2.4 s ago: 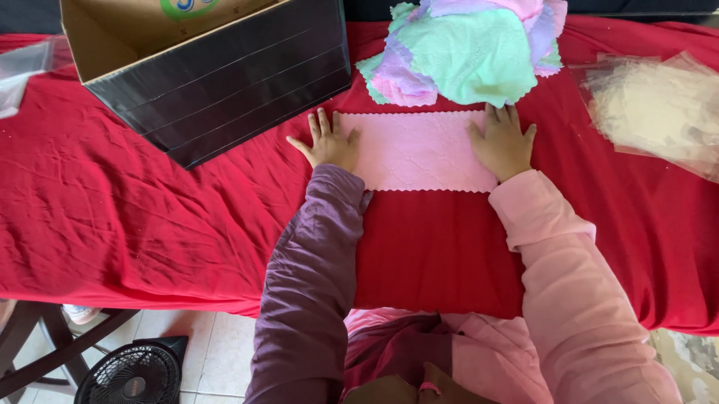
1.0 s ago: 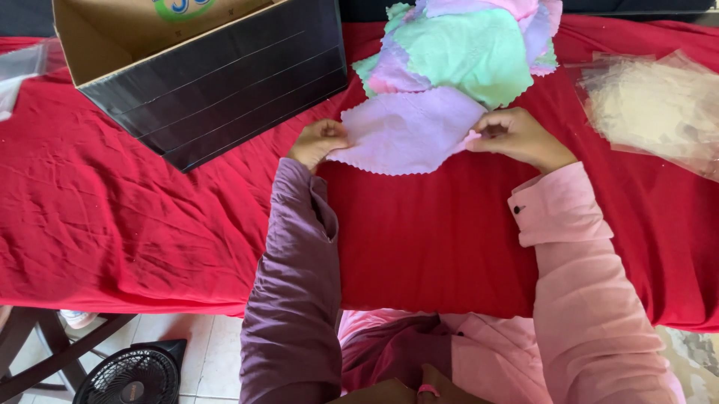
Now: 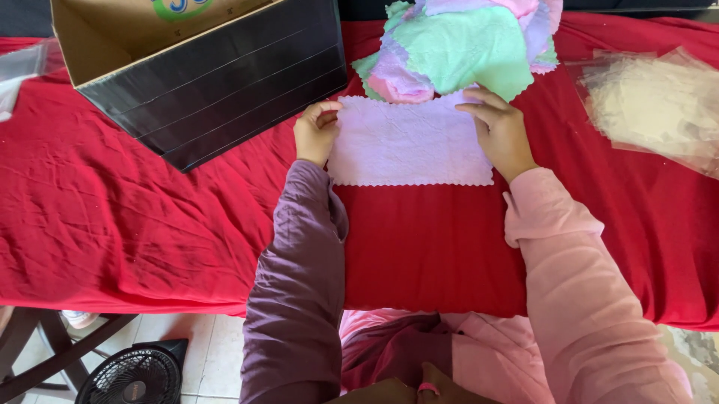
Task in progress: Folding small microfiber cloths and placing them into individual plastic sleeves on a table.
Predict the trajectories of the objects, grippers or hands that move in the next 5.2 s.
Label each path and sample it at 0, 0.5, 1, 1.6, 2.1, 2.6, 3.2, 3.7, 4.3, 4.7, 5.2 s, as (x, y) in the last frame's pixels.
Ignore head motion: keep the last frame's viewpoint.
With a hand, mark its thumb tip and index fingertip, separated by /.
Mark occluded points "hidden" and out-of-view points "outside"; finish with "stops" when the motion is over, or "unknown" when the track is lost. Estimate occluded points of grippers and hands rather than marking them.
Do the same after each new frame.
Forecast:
left hand: (336, 132)/(340, 107) (353, 125)/(360, 109) (468, 158)/(471, 132) (389, 137)/(388, 118) (354, 130)/(341, 112) (344, 132)/(326, 115) (332, 132)/(322, 137) (339, 141)/(329, 152) (349, 135)/(340, 141) (378, 126)/(380, 128) (393, 127)/(398, 122)
right hand: (475, 114)/(455, 107) (462, 117)/(449, 96) (497, 99)/(478, 90) (465, 102)/(461, 95) (465, 103)/(459, 98) (461, 104)/(455, 99) (458, 105)/(449, 104) (416, 155)/(415, 129) (418, 155)/(415, 130) (410, 134)/(412, 116) (415, 152)/(417, 118)

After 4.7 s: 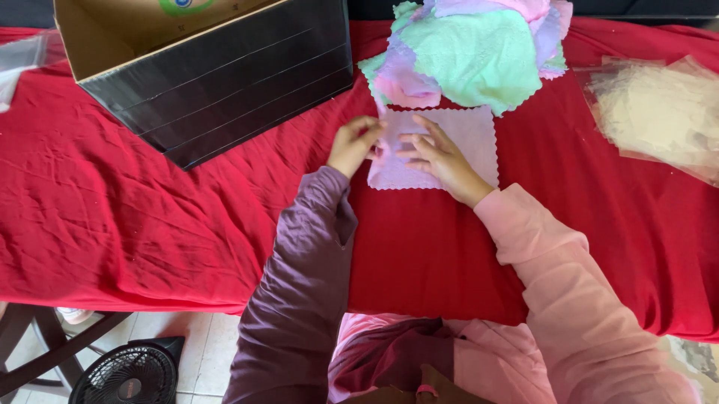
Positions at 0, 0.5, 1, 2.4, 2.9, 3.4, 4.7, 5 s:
pink and lavender two-sided microfiber cloth: (425, 149) (427, 148) (438, 145) (421, 148) (434, 150) (443, 149) stops
left hand: (384, 126)/(386, 128) (399, 127)/(404, 122) (420, 131)/(412, 115) (405, 141)/(401, 121) (410, 143)/(403, 121) (411, 144)/(403, 121) (419, 151)/(404, 119) (419, 150)/(404, 119)
right hand: (417, 135)/(418, 117) (421, 153)/(424, 119) (434, 156)/(435, 124) (422, 154)/(424, 132) (448, 138)/(458, 114) (491, 121)/(510, 105) (499, 125)/(503, 111) (506, 125)/(514, 136)

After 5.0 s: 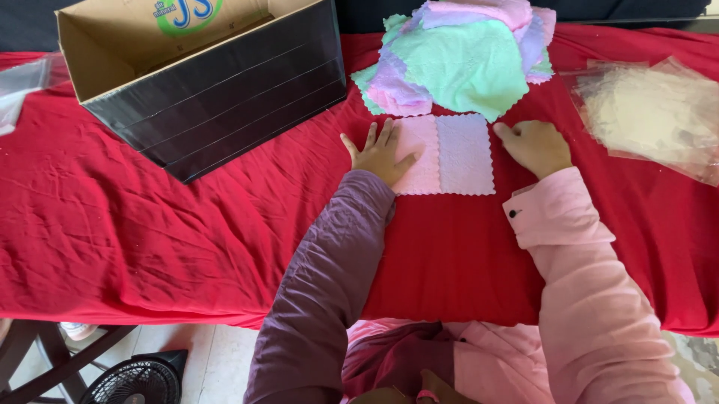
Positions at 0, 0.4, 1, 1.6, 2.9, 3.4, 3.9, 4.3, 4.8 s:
pink and lavender two-sided microfiber cloth: (439, 154) (437, 153) (419, 143) (410, 141) (421, 117) (420, 144) stops
left hand: (415, 155)/(400, 126) (413, 155)/(399, 127) (396, 122)/(404, 109) (391, 116)/(391, 122) (377, 123)/(380, 125) (389, 157)/(388, 148) (388, 167)/(391, 154) (389, 168)/(392, 160) (415, 169)/(419, 133)
right hand: (500, 128)/(508, 139) (464, 173)/(485, 182) (411, 175)/(418, 170) (398, 185)/(396, 185) (465, 117)/(460, 118) (463, 148)/(458, 148) (453, 158)/(450, 150) (460, 154)/(457, 154) (405, 159)/(407, 119)

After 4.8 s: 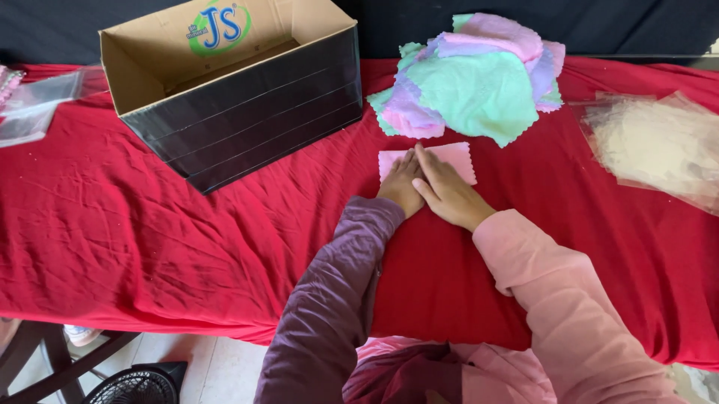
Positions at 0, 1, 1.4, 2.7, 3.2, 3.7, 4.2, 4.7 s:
left hand: (425, 190)/(430, 156) (394, 166)/(378, 150) (371, 168)/(360, 147) (398, 166)/(390, 149) (398, 187)/(396, 152) (406, 184)/(405, 176) (392, 174)/(392, 153) (388, 166)/(383, 145)
right hand: (416, 180)/(419, 142) (456, 167)/(465, 146) (471, 162)/(477, 144) (469, 164)/(472, 146) (467, 164)/(468, 142) (442, 186)/(436, 170) (459, 157)/(461, 149) (468, 151)/(480, 131)

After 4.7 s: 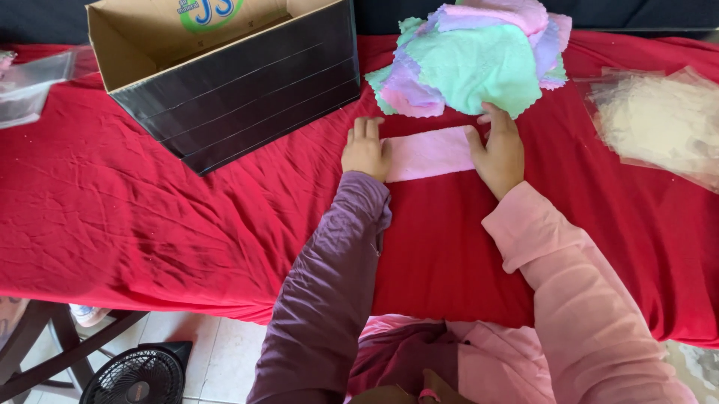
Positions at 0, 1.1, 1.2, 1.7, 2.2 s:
left hand: (387, 145)/(383, 123) (419, 181)/(418, 152) (419, 175)/(417, 163) (408, 169)/(411, 138) (402, 146)/(385, 114)
right hand: (469, 128)/(481, 107) (452, 163)/(451, 122) (439, 181)/(435, 140) (464, 139)/(464, 132) (475, 124)/(486, 105)

